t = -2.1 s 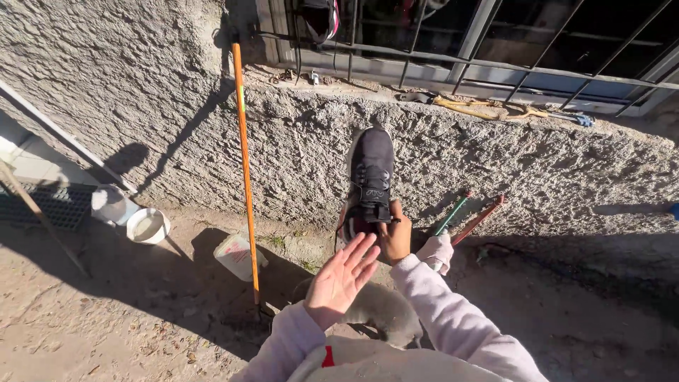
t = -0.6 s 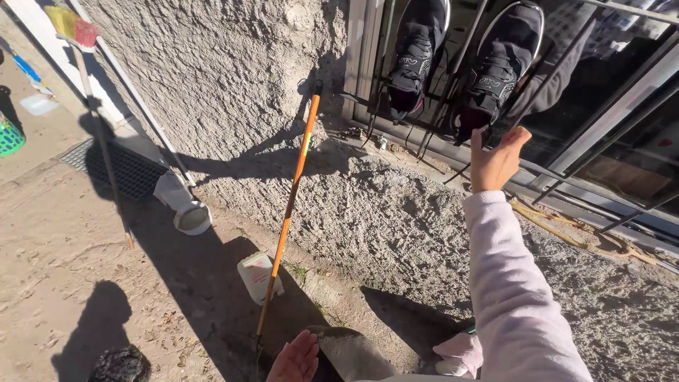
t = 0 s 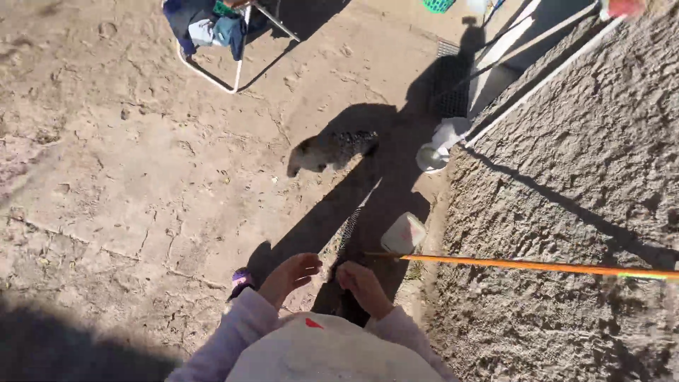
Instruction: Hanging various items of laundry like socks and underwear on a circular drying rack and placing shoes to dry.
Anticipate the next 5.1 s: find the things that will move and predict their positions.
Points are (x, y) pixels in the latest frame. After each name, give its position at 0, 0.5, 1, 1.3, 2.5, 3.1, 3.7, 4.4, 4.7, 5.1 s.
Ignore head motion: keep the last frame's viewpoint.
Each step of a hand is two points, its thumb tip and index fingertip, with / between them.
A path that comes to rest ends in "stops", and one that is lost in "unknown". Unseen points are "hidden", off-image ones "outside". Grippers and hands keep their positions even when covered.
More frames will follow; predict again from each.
left hand: (299, 256)/(315, 258) (140, 217)/(157, 211) (122, 129)/(136, 126) (115, 50)/(128, 50) outside outside outside outside outside outside
right hand: (340, 275)/(345, 281) (204, 207)/(210, 209) (174, 119)/(178, 121) (172, 46)/(174, 47) outside outside outside outside outside outside

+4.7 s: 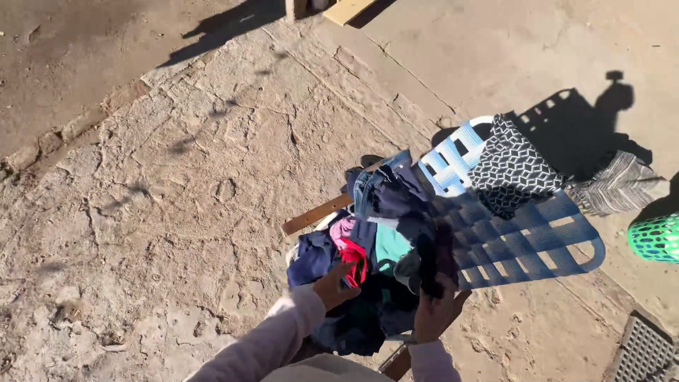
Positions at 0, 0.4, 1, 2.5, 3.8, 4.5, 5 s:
gray underwear with white trim: (408, 271) (280, 247) (23, 259) outside outside outside outside
black ankle sock: hidden hidden (50, 183) outside outside outside outside
left hand: (356, 289)/(350, 261) (274, 270)/(266, 233) outside/(11, 233) outside outside outside outside
right hand: (421, 284)/(437, 276) (306, 245)/(308, 226) (55, 188)/(51, 185) outside outside outside outside

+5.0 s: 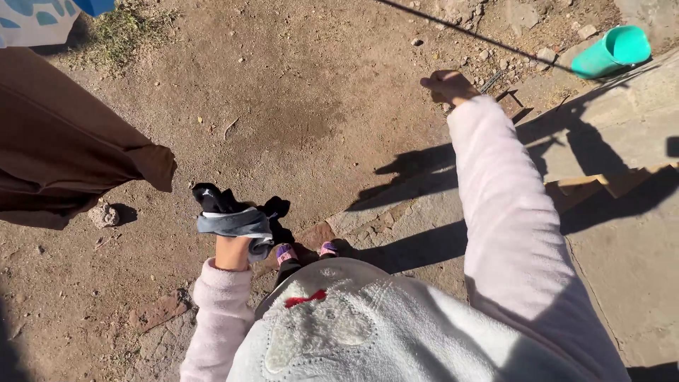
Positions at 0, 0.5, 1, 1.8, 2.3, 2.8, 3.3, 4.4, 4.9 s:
gray underwear with white trim: (238, 225) (259, 224) (282, 220) (303, 223) (257, 135) (209, 32) outside (253, 62) (260, 100)
black ankle sock: (275, 215) (303, 221) (333, 223) (361, 205) (289, 103) outside outside outside outside
black ankle sock: (215, 198) (244, 195) (270, 189) (287, 199) (237, 105) outside outside (245, 31) (293, 13)
left hand: (257, 226)/(248, 209) (278, 228)/(273, 210) (301, 222)/(299, 207) (329, 206)/(316, 170) (281, 126)/(269, 97) (235, 21)/outside outside (276, 49)/(263, 29) (271, 73)/(267, 73)
right hand: (424, 104)/(438, 103) (450, 131)/(465, 85) (462, 130)/(461, 120) (347, 168)/(345, 157) (304, 62)/(290, 31) outside outside (261, 20)/outside outside

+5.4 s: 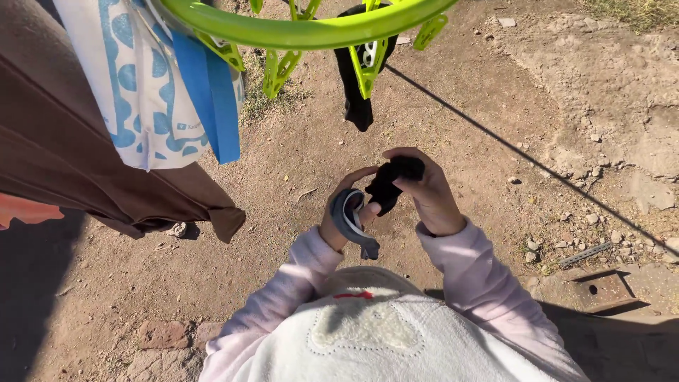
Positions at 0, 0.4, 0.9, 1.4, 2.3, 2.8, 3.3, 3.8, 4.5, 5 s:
gray underwear with white trim: (350, 220) (353, 213) (350, 215) (338, 204) (313, 193) (290, 182) (280, 147) (290, 123) (307, 193) (388, 178)
black ankle sock: (390, 180) (387, 200) (383, 186) (378, 182) (360, 191) (316, 165) (310, 138) (316, 105) (302, 91) (302, 91)
green circular clip drying rack: (308, 16) (308, 16) (308, 16) (308, 16) (308, 16) (308, 16) outside outside (287, 36) (287, 36)
left hand: (381, 211)/(372, 173) (381, 188)/(368, 171) (375, 190)/(372, 182) (361, 179)/(354, 171) (328, 158)/(331, 160) (306, 144)/(303, 140) (303, 108)/(299, 100) (297, 75)/(289, 52) (317, 164)/(297, 147) (350, 199)/(341, 182)
right hand: (399, 179)/(392, 149) (391, 200)/(394, 182) (385, 193)/(394, 177) (403, 178)/(406, 173) (384, 215)/(383, 211) (367, 159)/(367, 140) (304, 23)/outside (317, 22)/outside (321, 232)/(320, 191) (438, 155)/(420, 155)

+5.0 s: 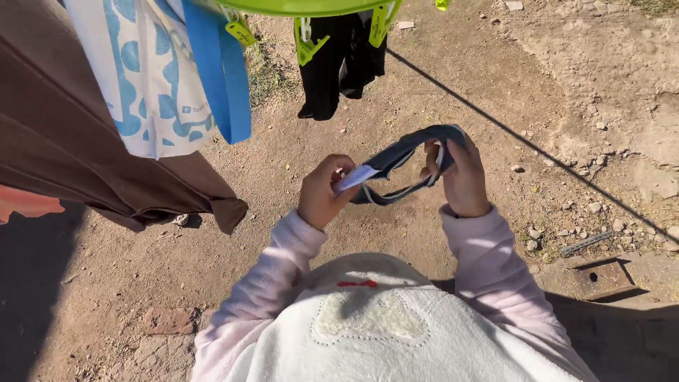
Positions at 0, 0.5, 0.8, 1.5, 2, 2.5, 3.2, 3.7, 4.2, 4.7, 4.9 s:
gray underwear with white trim: (401, 161) (370, 199) (370, 188) (403, 178) (400, 185) (414, 205) (415, 168) (425, 112) (417, 51) (423, 55) (430, 44)
green circular clip drying rack: (318, 5) (318, 5) (318, 5) (318, 5) (318, 5) (318, 5) (318, 5) (318, 5) outside outside outside
left hand: (361, 183)/(352, 166) (381, 176)/(395, 161) (387, 184)/(398, 157) (336, 178)/(344, 182) (364, 191)/(363, 167) (360, 210)/(359, 197) (411, 162)/(400, 123) (432, 74)/(425, 66) (422, 14)/(418, 9) (423, 5)/outside outside
right hand: (453, 138)/(434, 138) (380, 267)/(365, 249) (410, 186)/(387, 190) (459, 147)/(446, 145) (424, 162)/(413, 162) (467, 188)/(458, 190) (426, 152)/(419, 146) (454, 77)/(471, 50) outside outside outside

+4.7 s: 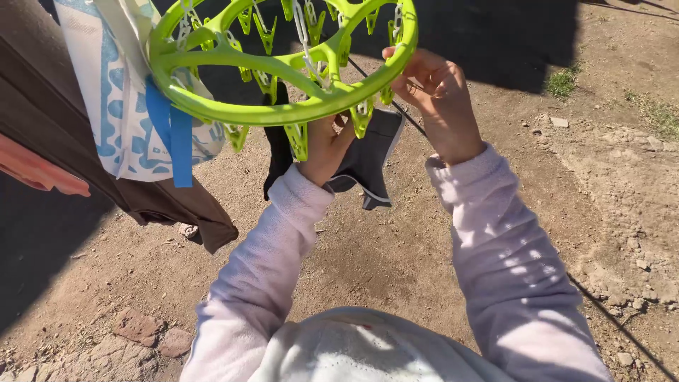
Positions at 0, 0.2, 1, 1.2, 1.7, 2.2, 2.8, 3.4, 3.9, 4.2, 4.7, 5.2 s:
gray underwear with white trim: (368, 154) (368, 147) (329, 155) hidden hidden hidden hidden hidden hidden hidden hidden hidden
green circular clip drying rack: (282, 55) (274, 59) (257, 72) hidden hidden hidden hidden hidden hidden hidden hidden hidden
left hand: (364, 117)/(364, 98) (369, 111)/(362, 96) (205, 346)/(202, 329) outside outside outside unknown
right hand: (395, 82)/(394, 46) (394, 86)/(395, 70) (258, 305)/(258, 299) outside outside outside unknown

